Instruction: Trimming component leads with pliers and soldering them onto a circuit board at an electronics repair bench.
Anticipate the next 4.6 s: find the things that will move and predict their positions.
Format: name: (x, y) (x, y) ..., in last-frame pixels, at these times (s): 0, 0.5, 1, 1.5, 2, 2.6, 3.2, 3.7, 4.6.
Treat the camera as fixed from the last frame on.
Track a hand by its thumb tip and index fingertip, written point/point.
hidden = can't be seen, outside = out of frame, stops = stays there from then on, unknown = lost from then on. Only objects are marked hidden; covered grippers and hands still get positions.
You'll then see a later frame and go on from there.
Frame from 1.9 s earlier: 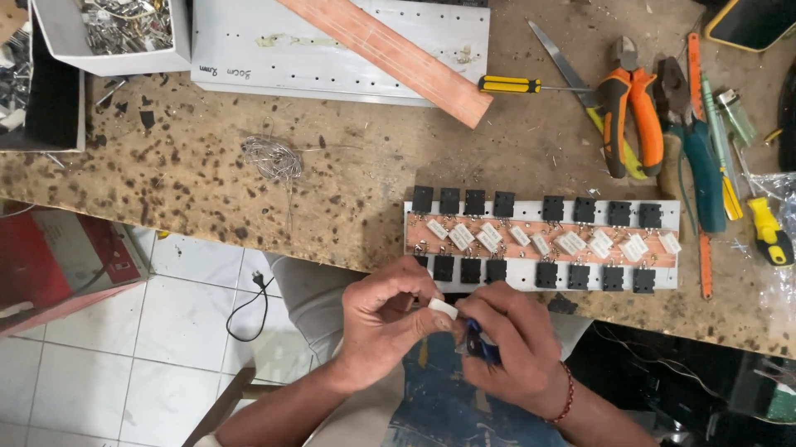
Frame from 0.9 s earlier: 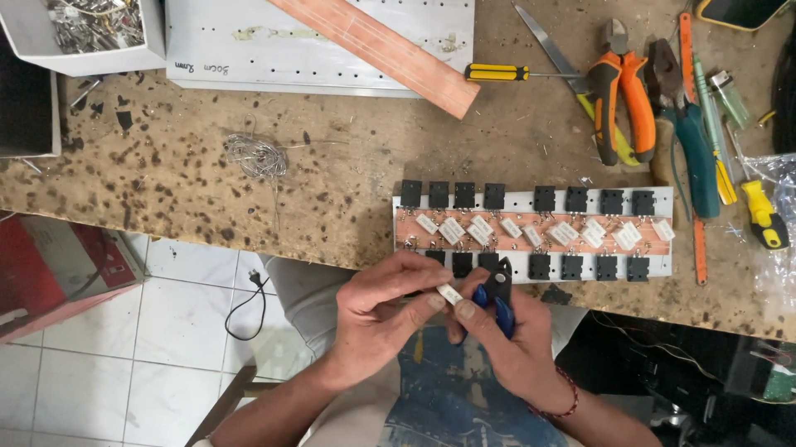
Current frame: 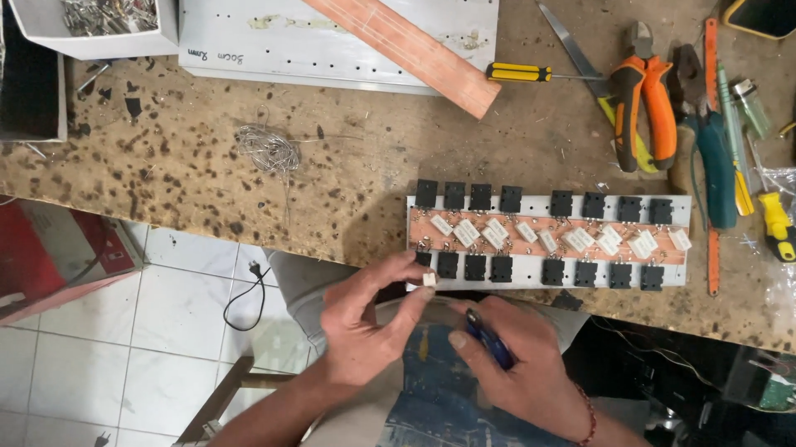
white ceramic resistor: (429, 279) (414, 243) (446, 246) (444, 231) (439, 258) (454, 295) (461, 312) (461, 315) (460, 308)
blue-handled flush cutters: (488, 338) (489, 354) (491, 347) (491, 344) (512, 343) (494, 318) (480, 358) (479, 356) (472, 348)
left hand: (429, 290)/(410, 255) (413, 254)/(414, 231) (450, 257)/(446, 231) (458, 246)/(427, 212) (434, 263)/(416, 245) (454, 307)/(452, 277) (457, 311)/(468, 299) (460, 316)/(470, 301) (458, 309)/(467, 293)
right hand: (459, 336)/(448, 310) (471, 365)/(464, 323) (468, 357)/(460, 322) (467, 353)/(459, 323) (497, 347)/(477, 311) (466, 319)/(495, 271) (482, 361)/(448, 373) (485, 358)/(451, 373) (477, 349)/(445, 360)

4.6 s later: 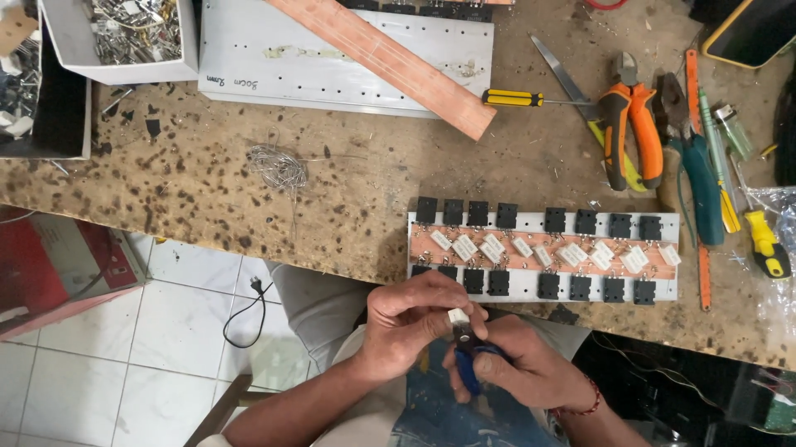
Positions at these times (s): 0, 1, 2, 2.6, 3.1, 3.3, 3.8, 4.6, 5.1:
white ceramic resistor: (458, 317) (460, 313) (454, 327) (451, 365) (482, 402) (484, 408) (492, 420) (478, 351) (422, 272)
blue-handled flush cutters: (470, 356) (473, 356) (471, 360) (493, 387) (522, 411) (521, 417) (525, 425) (524, 249) (524, 166)
left hand: (457, 318)/(464, 302) (457, 314)/(467, 300) (455, 328)/(469, 320) (453, 353)/(470, 356) (462, 371)/(484, 398) (461, 375)/(487, 402) (471, 409)/(490, 423) (470, 355)/(489, 337) (422, 280)/(421, 246)
right hand: (475, 356)/(444, 369) (474, 351)/(447, 369) (471, 361)/(448, 375) (490, 390)/(476, 413) (506, 412)/(509, 442) (514, 412)/(507, 444) (518, 415)/outside (560, 430)/(515, 386) (517, 196)/(521, 151)

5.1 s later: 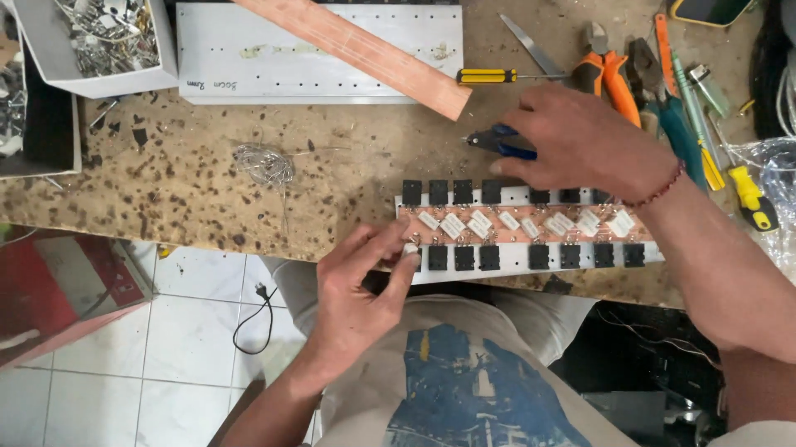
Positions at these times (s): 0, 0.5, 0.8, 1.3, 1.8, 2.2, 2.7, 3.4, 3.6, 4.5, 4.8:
white ceramic resistor: (410, 248) (413, 244) (419, 256) (428, 224) (415, 220) (413, 213) (428, 214) (432, 215) (429, 217) (418, 215) (417, 215)
left hand: (411, 256)/(406, 222) (418, 250)/(413, 233) (425, 265)/(419, 250) (384, 229)/(383, 214) (371, 232)/(382, 218) (388, 225)/(402, 208) (427, 219)/(426, 200) (425, 221)/(421, 199) (423, 220)/(418, 203) (415, 217)/(409, 200) (416, 218)/(408, 201)
right hand: (500, 170)/(501, 127) (427, 273)/(435, 257) (417, 290)/(425, 271) (428, 232)/(435, 237) (416, 231)/(419, 230) (416, 233)/(417, 228) (467, 278)/(466, 265) (469, 252)/(467, 248) (448, 237)/(447, 224) (422, 281)/(435, 229) (426, 289)/(445, 233)

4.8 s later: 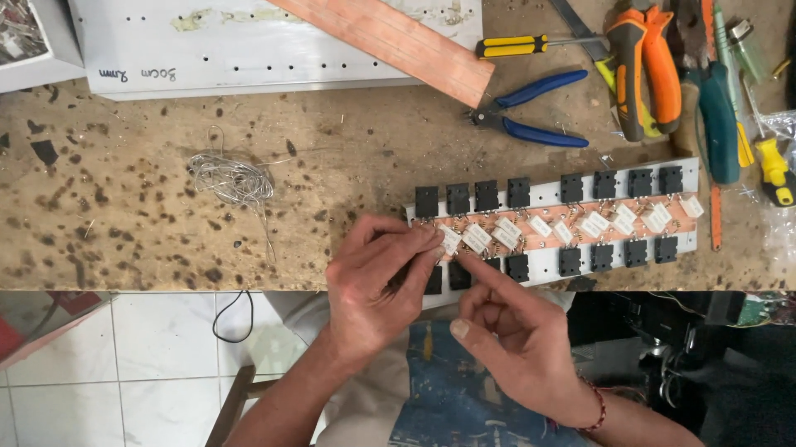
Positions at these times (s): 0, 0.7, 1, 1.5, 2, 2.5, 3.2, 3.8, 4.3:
left hand: (443, 247)/(435, 229) (441, 245)/(435, 230) (445, 248)/(438, 233) (448, 247)/(442, 232) (447, 245)/(431, 217) (447, 245)/(433, 214) (374, 276)/(369, 258) (373, 274)/(374, 255) (425, 277)/(439, 264)
right hand: (459, 326)/(472, 253) (443, 334)/(458, 259) (459, 326)/(482, 266) (455, 315)/(466, 264) (461, 318)/(473, 271) (469, 325)/(478, 278) (443, 288)/(439, 253) (439, 295)/(440, 255) (530, 297)/(551, 262)

